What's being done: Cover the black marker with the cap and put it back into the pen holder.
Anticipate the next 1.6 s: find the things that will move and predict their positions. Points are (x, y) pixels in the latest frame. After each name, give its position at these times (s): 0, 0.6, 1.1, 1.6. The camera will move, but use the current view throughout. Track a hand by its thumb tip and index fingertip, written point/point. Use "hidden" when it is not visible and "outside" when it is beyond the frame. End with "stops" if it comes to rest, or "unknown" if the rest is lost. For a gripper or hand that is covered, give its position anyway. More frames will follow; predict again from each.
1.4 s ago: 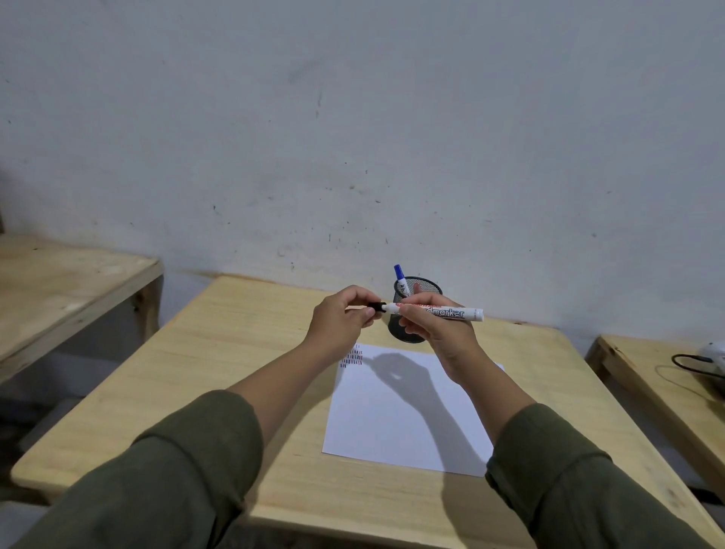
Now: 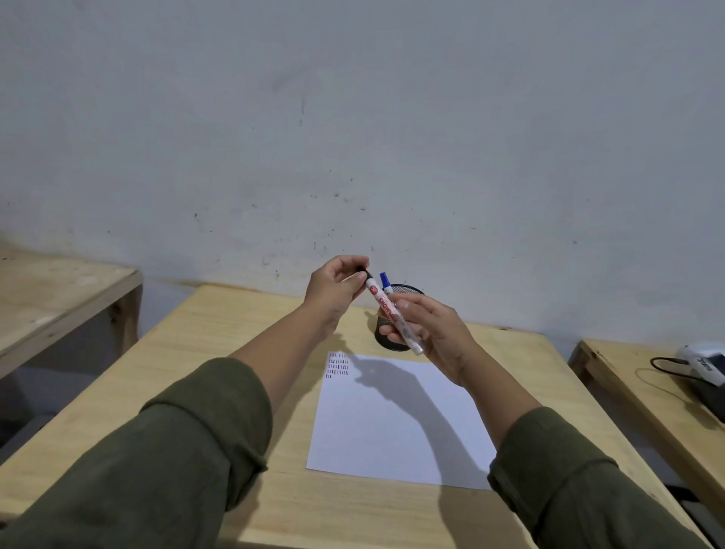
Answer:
white marker with black cap: (392, 311) (435, 264) (412, 279) (410, 299)
left hand: (364, 277)/(370, 264) (394, 285)/(386, 271) (393, 295)/(391, 286) (393, 298)/(390, 286)
right hand: (395, 304)/(385, 300) (428, 262)/(428, 259) (406, 277)/(407, 276) (401, 298)/(405, 298)

